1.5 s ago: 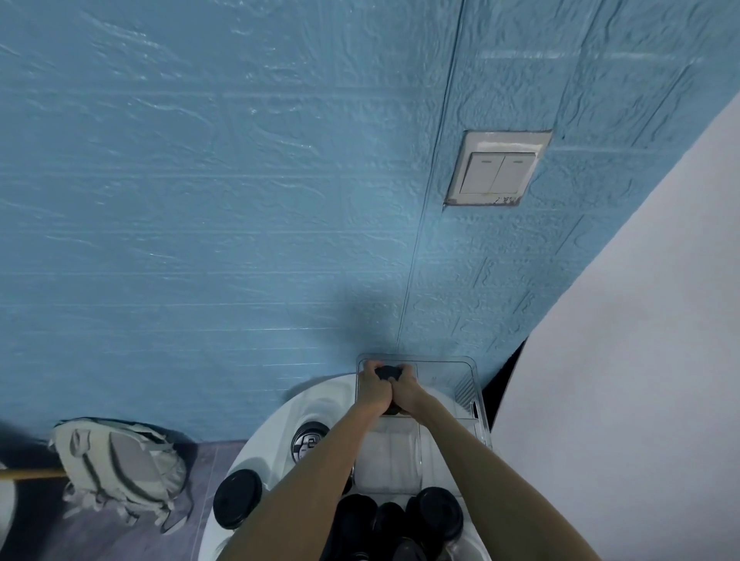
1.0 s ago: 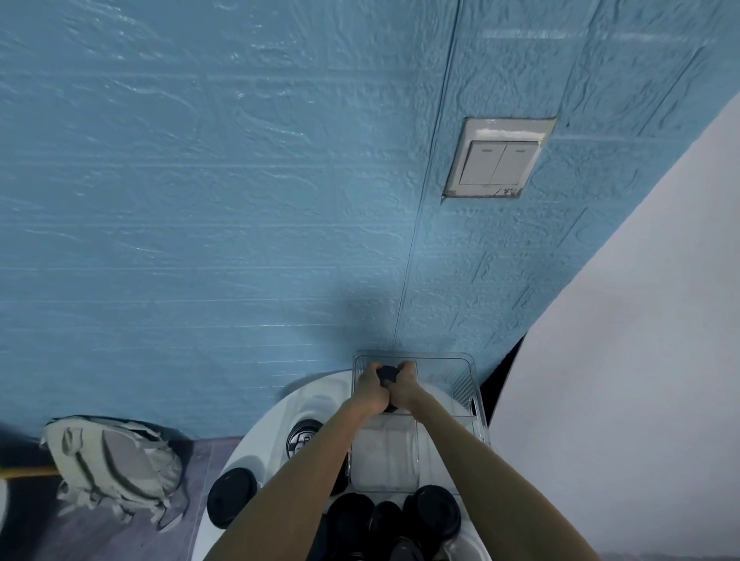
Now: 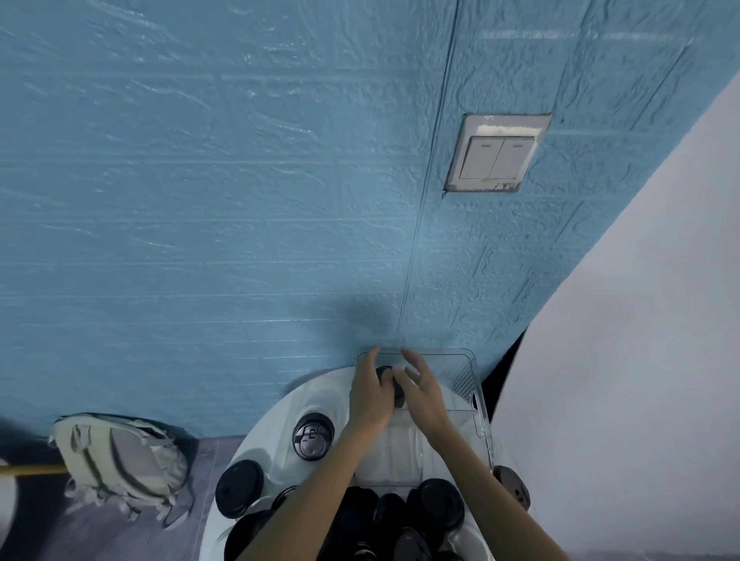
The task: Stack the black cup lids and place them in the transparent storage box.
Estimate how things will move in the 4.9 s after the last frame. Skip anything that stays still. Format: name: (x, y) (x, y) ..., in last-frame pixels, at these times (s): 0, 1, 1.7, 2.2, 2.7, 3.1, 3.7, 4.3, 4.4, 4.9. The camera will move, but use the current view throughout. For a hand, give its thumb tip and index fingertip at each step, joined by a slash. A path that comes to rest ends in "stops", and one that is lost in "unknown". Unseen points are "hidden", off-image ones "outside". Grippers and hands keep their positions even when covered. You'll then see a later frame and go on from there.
left hand: (386, 367)/(378, 343) outside/(292, 486) outside outside outside outside outside outside outside outside
right hand: (395, 368)/(401, 350) outside/(363, 508) outside outside outside outside outside outside outside outside

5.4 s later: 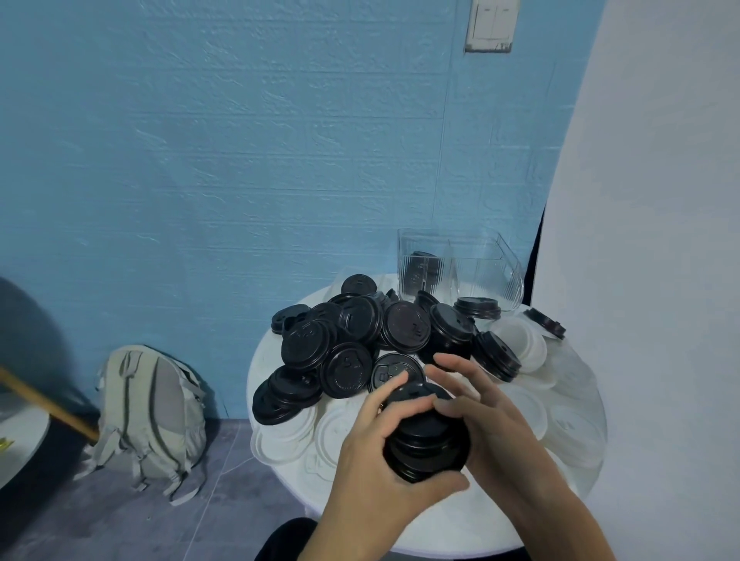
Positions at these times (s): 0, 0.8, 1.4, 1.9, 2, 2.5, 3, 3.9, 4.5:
stack of black cup lids: (421, 426) (345, 408) (336, 414) (345, 425) (347, 427) (377, 427) (372, 409) (371, 409) (392, 411)
black cup lid: (395, 370) (395, 370) (398, 380) (383, 396) (386, 398) (386, 406) (377, 397) hidden hidden
black cup lid: (406, 326) (406, 326) (406, 326) (406, 326) (406, 326) (406, 326) (407, 324) (400, 353) (395, 398)
left hand: (471, 493)/(447, 403) (387, 438)/(358, 377) (379, 446)/(352, 387) (399, 439)/(367, 388) (400, 444)/(363, 394) (414, 459)/(383, 369) (418, 448)/(383, 382) (419, 437)/(379, 371) (424, 447)/(393, 353)
right hand: (435, 411)/(427, 361) (412, 367)/(421, 337) (383, 406)/(403, 346) (377, 424)/(376, 372) (377, 426)/(378, 371) (371, 437)/(368, 370) (398, 335)/(413, 304) (373, 381)/(378, 327) (379, 432)/(368, 384)

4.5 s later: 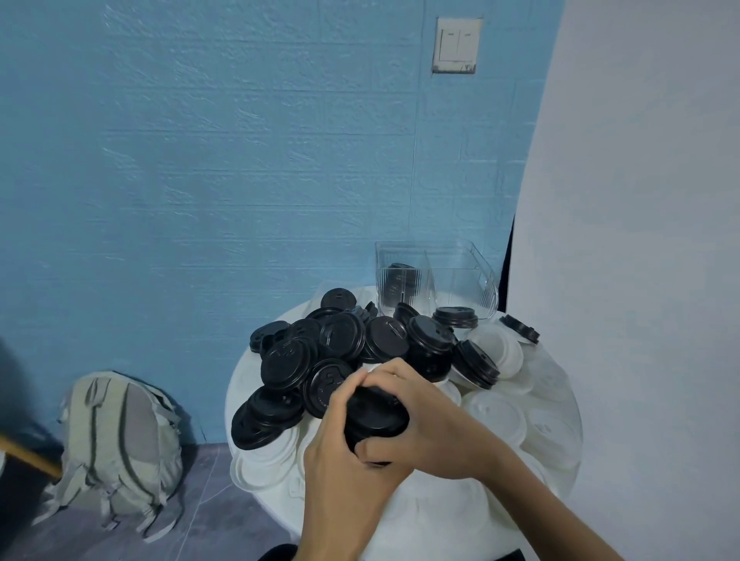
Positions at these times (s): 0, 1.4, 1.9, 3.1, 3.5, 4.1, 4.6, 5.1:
stack of black cup lids: (375, 428) (386, 412) (384, 412) (384, 407) (383, 408) (389, 405) (377, 400) (382, 404)
black cup lid: (378, 413) (389, 402) hidden hidden hidden hidden hidden hidden
black cup lid: (476, 363) (476, 363) (465, 330) (385, 397) hidden hidden hidden hidden
black cup lid: hidden hidden (475, 371) (475, 362) (471, 362) (401, 391) (378, 390) hidden
black cup lid: hidden hidden hidden hidden hidden (481, 372) (473, 365) (468, 360)
left hand: (407, 462)/(373, 369) (446, 461)/(401, 396) (428, 434)/(396, 389) (436, 434)/(398, 385) (431, 434)/(397, 388) (430, 429)/(388, 352) (421, 419)/(381, 367) (424, 424)/(384, 369)
right hand: (363, 450)/(350, 402) (461, 354)/(480, 329) (451, 351)/(463, 315) (457, 361)/(473, 329) (449, 376)/(467, 347) (379, 421)/(383, 362) (424, 353)/(436, 331) (451, 377)/(461, 352)

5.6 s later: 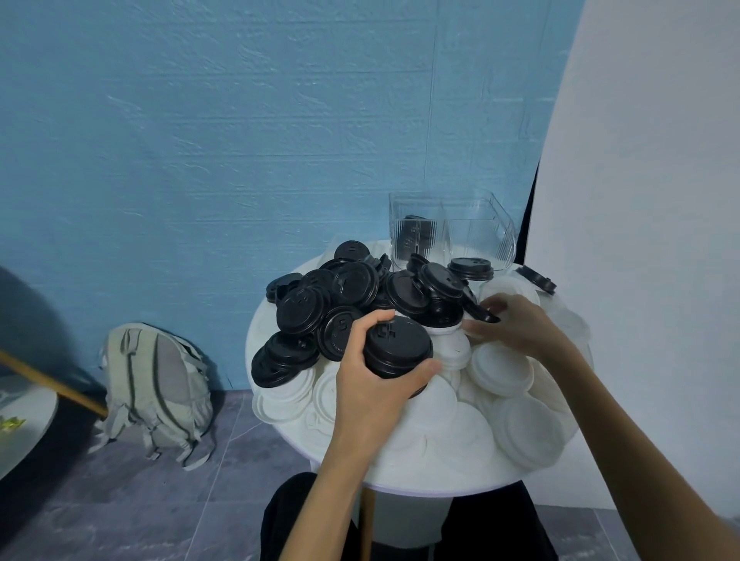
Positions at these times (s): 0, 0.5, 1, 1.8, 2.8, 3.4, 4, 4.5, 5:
stack of black cup lids: (397, 348) (397, 347) (399, 349) (398, 349) (394, 344) (312, 342) (217, 365) (258, 355) (248, 360)
black cup lid: (479, 309) (482, 313) (490, 293) (399, 337) hidden hidden hidden hidden hidden
black cup lid: (441, 280) (441, 280) (441, 280) hidden (400, 324) (312, 328) hidden hidden hidden
black cup lid: (299, 309) (299, 309) (299, 309) (299, 309) (299, 309) (298, 309) (297, 310) (261, 334) (245, 344)
left hand: (439, 368)/(400, 316) (439, 368)/(399, 315) (442, 366)/(400, 314) (437, 363)/(400, 316) (425, 367)/(377, 287) (354, 352)/(312, 313) (256, 364)/(215, 337) (302, 368)/(232, 300) (290, 360)/(245, 325)
right hand: (458, 326)/(478, 322) (463, 325)/(477, 311) (466, 301)/(490, 278) (412, 311)/(407, 304) (372, 357)/(369, 312) (325, 296)/(319, 280) (294, 339)/(285, 284) (260, 369)/(251, 307) (259, 341)/(256, 301)

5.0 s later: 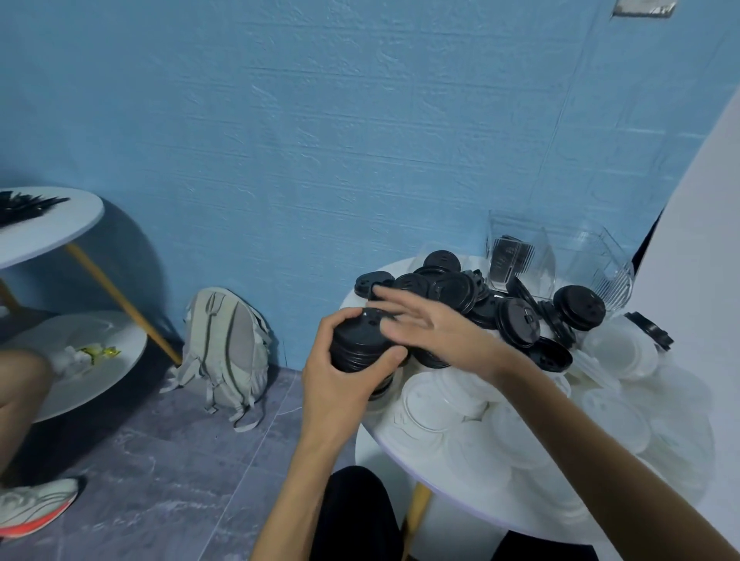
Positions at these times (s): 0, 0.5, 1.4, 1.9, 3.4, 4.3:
stack of black cup lids: (364, 347) (316, 348) (331, 355) (341, 352) (308, 354) (356, 350)
black cup lid: (385, 345) (382, 346) (395, 325) (358, 330) (308, 336) hidden
black cup lid: (374, 359) (374, 359) (374, 359) hidden (372, 345) (358, 331)
left hand: (403, 356)/(366, 313) (350, 351)/(315, 314) (364, 361)/(333, 324) (375, 367)/(338, 306) (340, 364)/(302, 311) (390, 360)/(350, 307)
right hand: (377, 331)/(371, 292) (375, 374)/(365, 311) (380, 352)/(374, 299) (338, 353)/(338, 301) (359, 358)/(356, 316) (355, 326)/(356, 279)

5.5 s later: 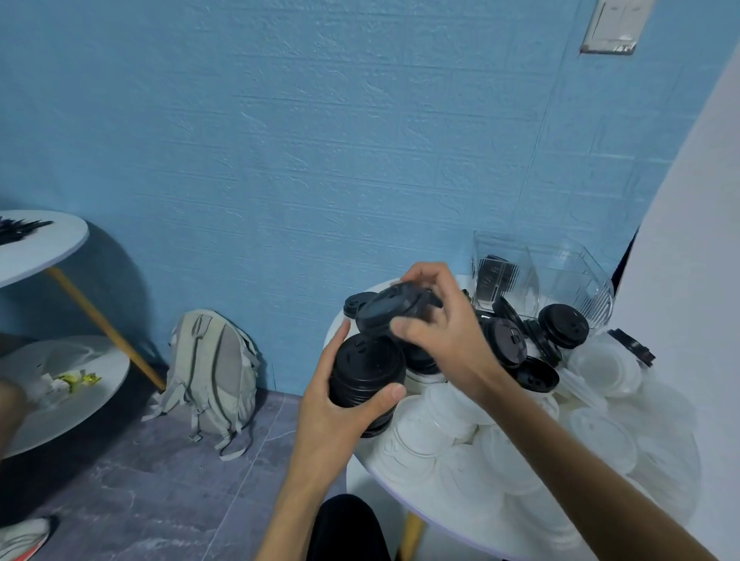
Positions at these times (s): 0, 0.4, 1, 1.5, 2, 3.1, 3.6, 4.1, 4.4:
stack of black cup lids: (367, 376) (357, 374) (376, 369) (373, 366) (373, 364) (364, 365) (379, 362) (382, 368) (385, 365)
black cup lid: (392, 308) (359, 346) (378, 349) (375, 346) (375, 345) hidden hidden hidden hidden
black cup lid: (437, 313) (437, 313) (433, 313) (431, 312) (430, 295) (364, 347) hidden hidden hidden
black cup lid: hidden hidden hidden hidden hidden (425, 302) (415, 306) (384, 350) (386, 347)
left hand: (407, 398)/(358, 322) (393, 382)/(340, 312) (415, 378)/(378, 327) (410, 379)/(372, 327) (410, 378)/(371, 322) (406, 381)/(362, 326) (422, 376)/(368, 311) (417, 386)/(375, 327) (428, 376)/(383, 330)
right hand: (393, 325)/(404, 286) (372, 372)/(359, 338) (397, 342)/(384, 328) (418, 340)/(422, 285) (413, 313)/(417, 270) (414, 315)/(433, 292) (395, 311)/(398, 289) (378, 382)/(372, 330) (412, 288)/(421, 267)

